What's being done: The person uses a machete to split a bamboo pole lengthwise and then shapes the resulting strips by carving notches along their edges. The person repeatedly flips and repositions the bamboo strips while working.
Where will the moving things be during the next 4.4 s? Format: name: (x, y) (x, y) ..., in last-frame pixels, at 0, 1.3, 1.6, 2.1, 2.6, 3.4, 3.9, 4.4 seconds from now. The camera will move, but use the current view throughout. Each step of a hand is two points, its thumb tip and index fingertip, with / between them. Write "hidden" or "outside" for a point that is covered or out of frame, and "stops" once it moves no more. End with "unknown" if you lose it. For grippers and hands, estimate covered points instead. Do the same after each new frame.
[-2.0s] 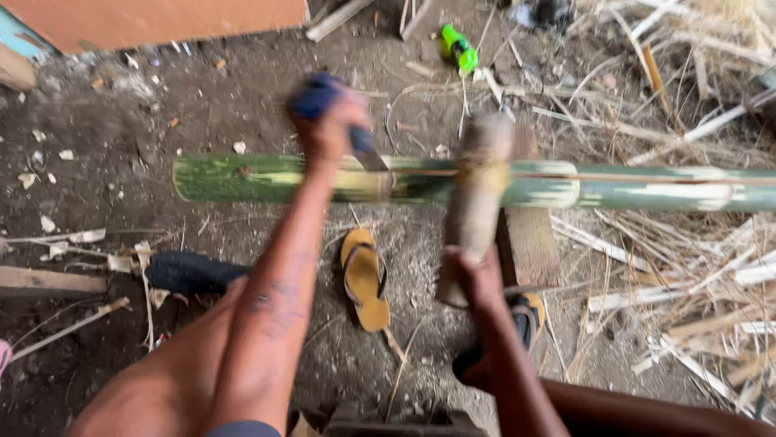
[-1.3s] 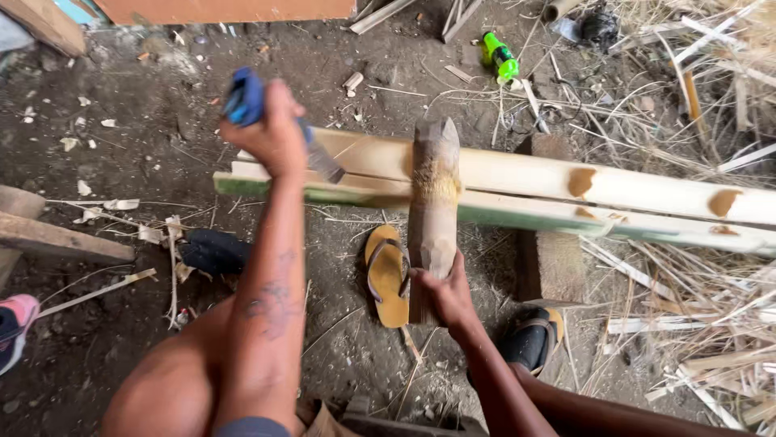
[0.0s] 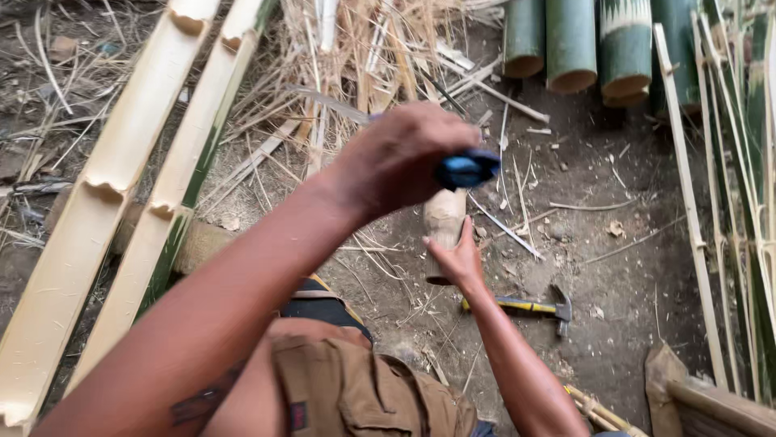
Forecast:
machete with blue handle: (364, 118) outside outside (87, 330) (81, 337) (102, 355) (133, 384) (130, 313)
split bamboo half: (170, 200) (101, 222) (82, 234) (9, 293) (11, 282) (41, 264) (30, 267) (62, 252)
left hand: (464, 155)/(454, 167) outside outside outside/(51, 436) outside outside outside/(59, 436) outside/(59, 430)
right hand: (427, 246)/(468, 220) outside outside (115, 334)/(108, 317) (108, 339)/(100, 321) (126, 352)/(129, 336) (142, 354)/(131, 342) (147, 316)/(147, 296)

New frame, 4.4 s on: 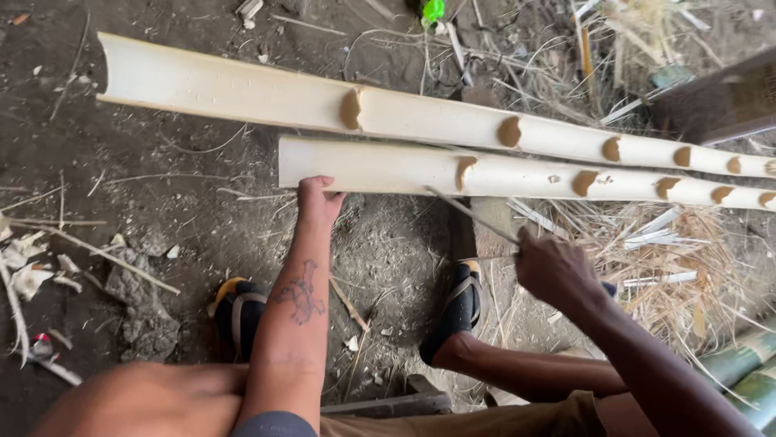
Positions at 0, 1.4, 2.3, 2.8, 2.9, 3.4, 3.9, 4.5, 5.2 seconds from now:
machete with blue handle: (509, 239) (532, 241) (435, 272) (527, 241) (510, 240) (510, 250) (560, 216) (491, 248) (552, 209)
split bamboo half: (533, 178) (440, 171) (423, 171) (410, 166) (405, 164) (404, 160) (397, 167) stops
left hand: (328, 179)/(324, 166) (238, 151)/(223, 167) (291, 168)/(286, 165) (291, 169)/(284, 168) (301, 174)/(286, 170) (307, 174)/(296, 165) (306, 174)/(298, 158) (305, 175)/(296, 154) (301, 174)/(293, 149)
right hand: (523, 259)/(529, 250) (542, 259)/(547, 258) (495, 272)/(499, 264) (525, 258)/(536, 252) (511, 259)/(519, 255) (519, 275)/(524, 267) (572, 229)/(574, 217) (539, 259)/(540, 251) (565, 217)/(567, 201)

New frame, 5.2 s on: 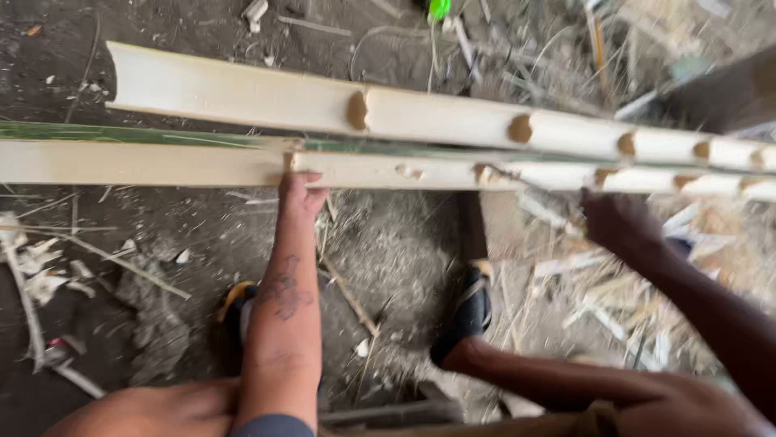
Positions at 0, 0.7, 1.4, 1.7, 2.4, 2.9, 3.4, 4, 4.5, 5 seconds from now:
machete with blue handle: (570, 204) (470, 247) (555, 233) (513, 221) (550, 231) (551, 231) (560, 229) (571, 228) (478, 253) (461, 275)
split bamboo half: (412, 170) (412, 156) (407, 158) (405, 149) (336, 162) (314, 155) (314, 159) (314, 150) (294, 150) (286, 152)
left hand: (317, 172)/(309, 149) (309, 168)/(306, 165) (308, 166)/(301, 164) (307, 169)/(299, 166) (279, 176)/(266, 175) (300, 167)/(300, 160) (283, 171)/(288, 161) (280, 166)/(285, 155) (301, 174)/(306, 163) (299, 171)/(304, 159)
right hand: (584, 211)/(586, 195) (514, 257)/(519, 259) (556, 246)/(562, 238) (533, 247)/(540, 239) (543, 255)/(559, 241) (544, 256)/(554, 242) (558, 248)/(563, 248) (583, 247)/(589, 235) (521, 266)/(529, 264) (508, 263)/(515, 256)

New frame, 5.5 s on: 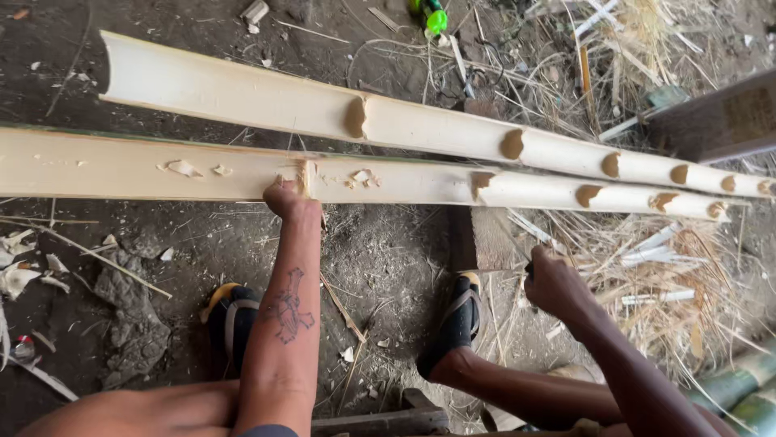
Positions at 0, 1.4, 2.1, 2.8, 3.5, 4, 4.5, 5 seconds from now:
machete with blue handle: (532, 265) (544, 257) (476, 275) (500, 261) (530, 274) (434, 278) (425, 289) (552, 271)
split bamboo half: (279, 172) (284, 156) (301, 168) (278, 179) (334, 176) (322, 178) (311, 178) (310, 183)
left hand: (283, 178)/(288, 164) (277, 166)/(288, 159) (389, 191)/(395, 202) (364, 189)/(361, 195) (334, 187)/(330, 181) (292, 186)/(288, 183) (297, 186)/(286, 191) (342, 200)/(328, 196)
right hand: (528, 277)/(534, 272) (545, 267)/(553, 263) (486, 315)/(483, 304) (498, 291)/(510, 291) (540, 306)/(545, 288) (470, 311)/(480, 309) (495, 294)/(502, 276) (555, 298)/(564, 288)

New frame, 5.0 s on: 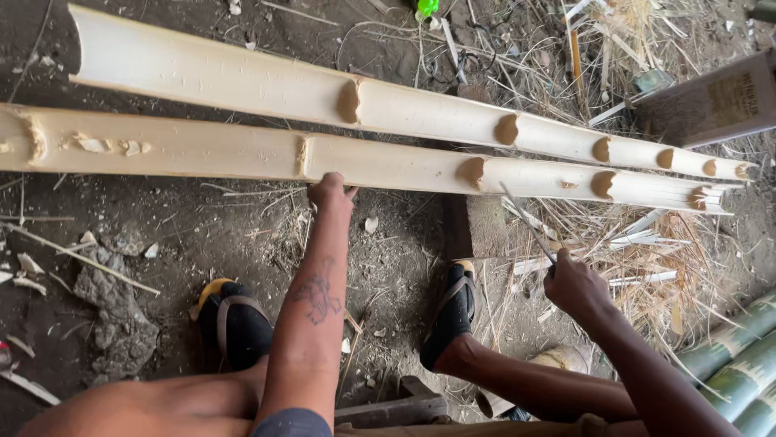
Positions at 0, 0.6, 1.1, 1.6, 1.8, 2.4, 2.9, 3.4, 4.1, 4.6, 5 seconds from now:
machete with blue handle: (547, 252) (585, 220) (646, 262) (585, 217) (534, 250) (503, 260) (516, 261) (555, 276) (495, 272) (543, 268) (493, 275)
split bamboo half: (306, 158) (322, 162) (322, 166) (304, 168) (301, 165) (308, 155) (269, 173) (284, 167) (290, 165) (303, 173) (310, 159)
left hand: (339, 176)/(323, 172) (357, 179)/(350, 159) (348, 166)/(349, 157) (337, 178)/(330, 164) (334, 177)/(327, 165) (335, 174)/(331, 168) (223, 160)/(212, 179) (283, 170)/(280, 180) (281, 169)/(276, 171) (343, 184)/(335, 176) (371, 187)/(366, 180)
right hand: (549, 279)/(558, 270) (585, 238)/(597, 233) (640, 272)/(646, 267) (588, 235)/(593, 221) (550, 262)/(555, 254) (530, 268)/(541, 270) (532, 281)/(539, 279) (566, 299)/(573, 286) (525, 297)/(532, 296) (547, 289)/(553, 286) (534, 278)/(537, 263)

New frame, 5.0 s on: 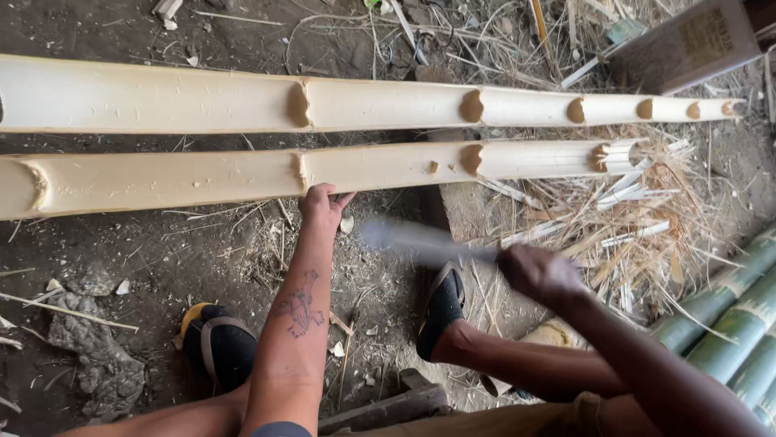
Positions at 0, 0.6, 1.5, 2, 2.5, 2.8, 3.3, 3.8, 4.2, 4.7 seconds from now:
machete with blue handle: (473, 254) (475, 249) (522, 238) (569, 277) (521, 294) (521, 294) (521, 294) (521, 294) (521, 294) hidden
split bamboo half: (273, 174) (274, 185) (265, 187) (282, 168) (274, 155) (274, 155) (274, 155) (274, 155) (196, 129) (200, 238)
left hand: (335, 190)/(330, 183) (328, 186)/(331, 178) (307, 183)/(316, 186) (368, 187)/(368, 193) (381, 210)/(378, 207) (342, 215)/(340, 216) (386, 226)/(388, 223) (325, 212)/(330, 216) (213, 157)/(213, 156) (206, 244)/(206, 231)
right hand: (510, 250)/(511, 234) (515, 265)/(519, 256) (545, 249)/(551, 233) (571, 289)/(594, 285) (479, 255)/(518, 251) (439, 249)/(491, 241) (437, 234)/(476, 223) (393, 238)/(389, 221) (366, 193)/(355, 161) (365, 258)/(358, 246)

